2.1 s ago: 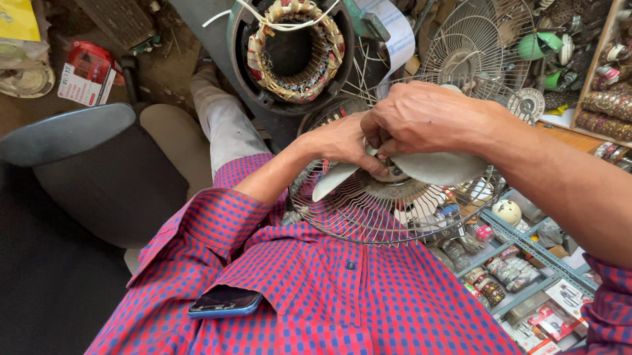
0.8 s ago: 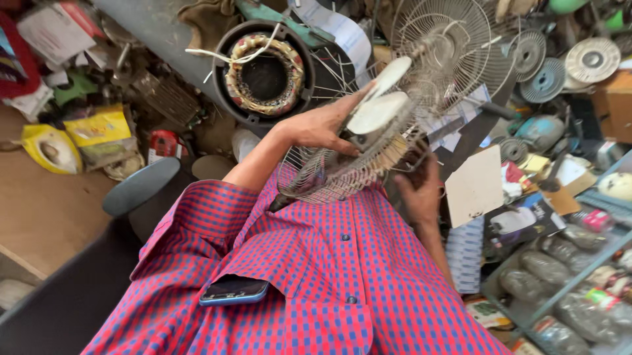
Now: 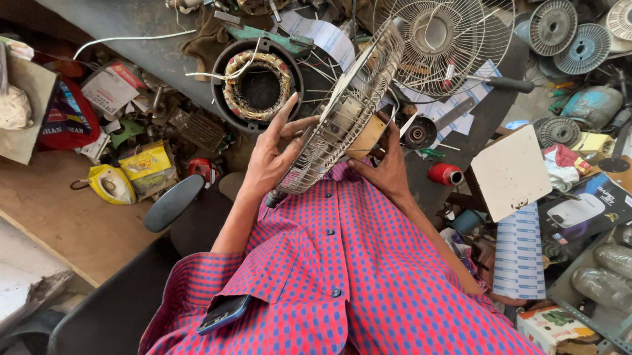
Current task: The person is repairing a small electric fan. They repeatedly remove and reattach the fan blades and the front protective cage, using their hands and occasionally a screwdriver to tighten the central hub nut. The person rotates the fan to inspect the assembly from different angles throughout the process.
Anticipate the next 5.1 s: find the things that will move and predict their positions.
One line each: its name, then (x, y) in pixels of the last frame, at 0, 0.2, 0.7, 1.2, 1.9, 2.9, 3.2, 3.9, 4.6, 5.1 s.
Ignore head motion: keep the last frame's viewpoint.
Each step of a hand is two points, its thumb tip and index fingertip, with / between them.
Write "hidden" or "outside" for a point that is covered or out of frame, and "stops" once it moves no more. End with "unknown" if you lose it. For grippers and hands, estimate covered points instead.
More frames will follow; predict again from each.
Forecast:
left hand: (300, 141)/(293, 93) (299, 143)/(293, 94) (307, 145)/(299, 97) (288, 168)/(312, 100) (243, 105)/(277, 61) (227, 86)/(266, 54) (229, 82)/(268, 56) (221, 77)/(265, 54) (215, 75)/(261, 54) (213, 73)/(259, 51)
right hand: (348, 162)/(382, 113) (349, 161)/(380, 112) (346, 161)/(380, 109) (342, 153)/(374, 102) (317, 126)/(355, 69) (328, 121)/(353, 65) (312, 121)/(351, 62) (301, 106)/(345, 55) (308, 117)/(338, 56) (299, 118)/(344, 56)

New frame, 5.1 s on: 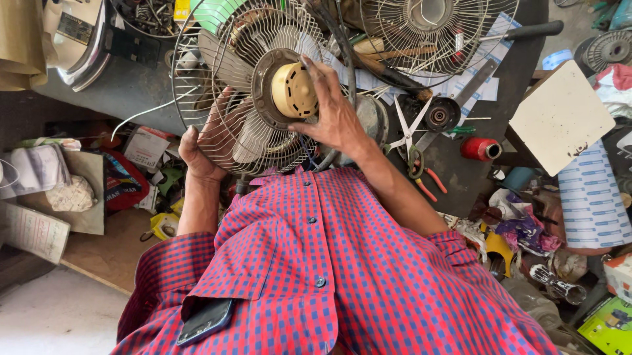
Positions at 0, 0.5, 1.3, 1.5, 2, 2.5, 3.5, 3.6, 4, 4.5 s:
right hand: (291, 133)/(309, 62) (311, 125)/(323, 98) (324, 111)/(317, 61) (321, 114)/(319, 63) (311, 113)/(318, 101) (320, 111)/(319, 101) (302, 127)/(298, 64) (302, 126)/(298, 63) (306, 127)/(295, 67) (302, 132)/(289, 67)

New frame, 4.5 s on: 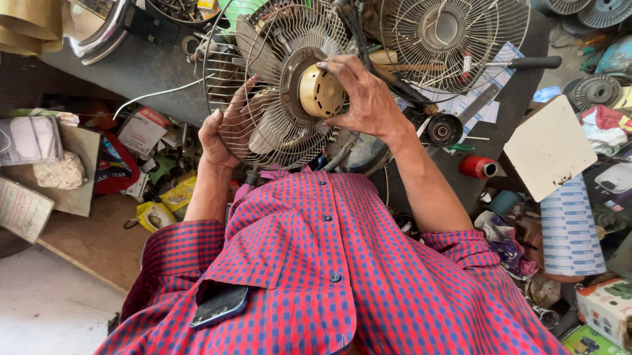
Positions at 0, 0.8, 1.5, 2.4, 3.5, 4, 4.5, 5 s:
left hand: (217, 112)/(256, 78) (215, 116)/(253, 77) (212, 111)/(251, 75) (175, 118)/(226, 89) (175, 125)/(220, 90) (249, 98)/(268, 57) (304, 98)/(293, 49) (335, 108)/(308, 56)
right hand: (321, 130)/(321, 65) (325, 127)/(324, 65) (316, 128)/(322, 64) (289, 128)/(282, 67) (294, 142)/(283, 73) (344, 125)/(343, 52) (364, 115)/(370, 45) (374, 112)/(381, 50)

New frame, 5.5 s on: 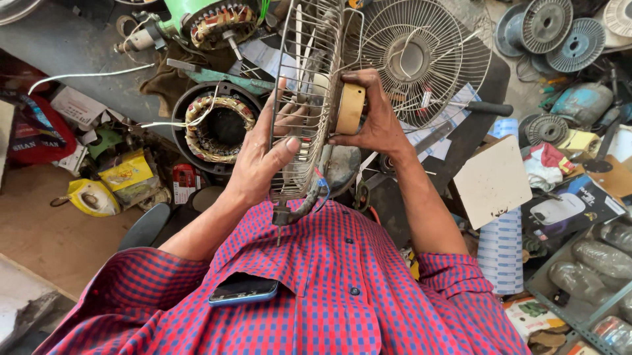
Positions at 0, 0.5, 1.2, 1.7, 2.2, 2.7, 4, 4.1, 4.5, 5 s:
left hand: (298, 144)/(278, 80) (300, 148)/(287, 82) (310, 151)/(296, 81) (311, 148)/(298, 78) (298, 136)/(291, 73) (299, 138)/(295, 71) (295, 175)/(305, 100) (297, 173)/(308, 99) (317, 177)/(335, 109) (343, 181)/(351, 114)
right hand: (328, 144)/(346, 78) (341, 158)/(370, 80) (347, 153)/(372, 90) (346, 150)/(376, 89) (343, 135)/(379, 84) (348, 131)/(343, 122) (339, 163)/(381, 118) (342, 166)/(381, 119) (411, 201)/(426, 191) (399, 177)/(407, 169)

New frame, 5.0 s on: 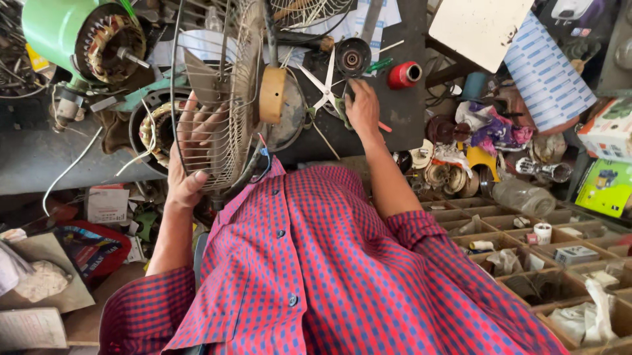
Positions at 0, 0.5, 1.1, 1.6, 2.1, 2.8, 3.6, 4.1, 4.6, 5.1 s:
left hand: (203, 176)/(194, 94) (202, 172)/(194, 94) (196, 182)/(192, 106) (190, 188)/(182, 107) (187, 190)/(177, 108) (183, 190)/(173, 109) (185, 193)/(175, 111) (183, 196)/(172, 113) (160, 206)/(170, 123) (177, 145)/(155, 102)
right hand: (347, 95)/(350, 81) (338, 78)/(336, 72) (313, 97)/(314, 91) (276, 124)/(275, 116) (274, 122)/(274, 114) (268, 124)/(277, 118) (267, 125)/(273, 115) (266, 126)/(272, 118) (292, 111)/(295, 104) (275, 142)/(268, 85)

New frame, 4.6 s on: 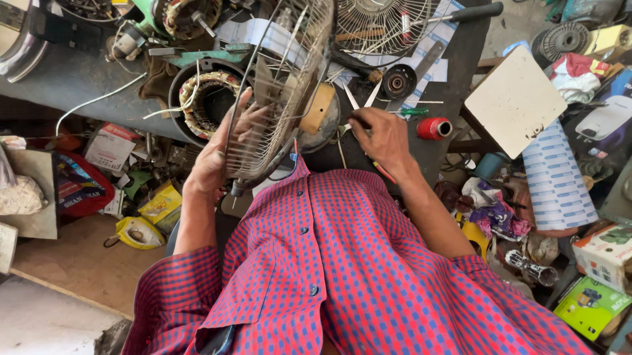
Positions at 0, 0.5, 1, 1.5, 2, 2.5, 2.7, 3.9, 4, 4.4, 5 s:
left hand: (223, 155)/(247, 87) (247, 109)/(238, 64) (277, 130)/(273, 68) (282, 122)/(272, 68) (283, 117)/(275, 69) (280, 122)/(272, 75) (276, 126)/(260, 68) (275, 128)/(246, 64) (276, 128)/(248, 65) (272, 131)/(253, 71) (272, 135)/(258, 80)
right hand: (350, 121)/(354, 117) (322, 143)/(338, 91) (299, 147)/(321, 91) (303, 152)/(323, 91) (389, 129)/(391, 120) (370, 126)/(377, 121) (379, 130)/(379, 116) (224, 51)/(217, 45) (226, 52)/(224, 49) (236, 58)/(234, 55) (239, 62)/(238, 62)

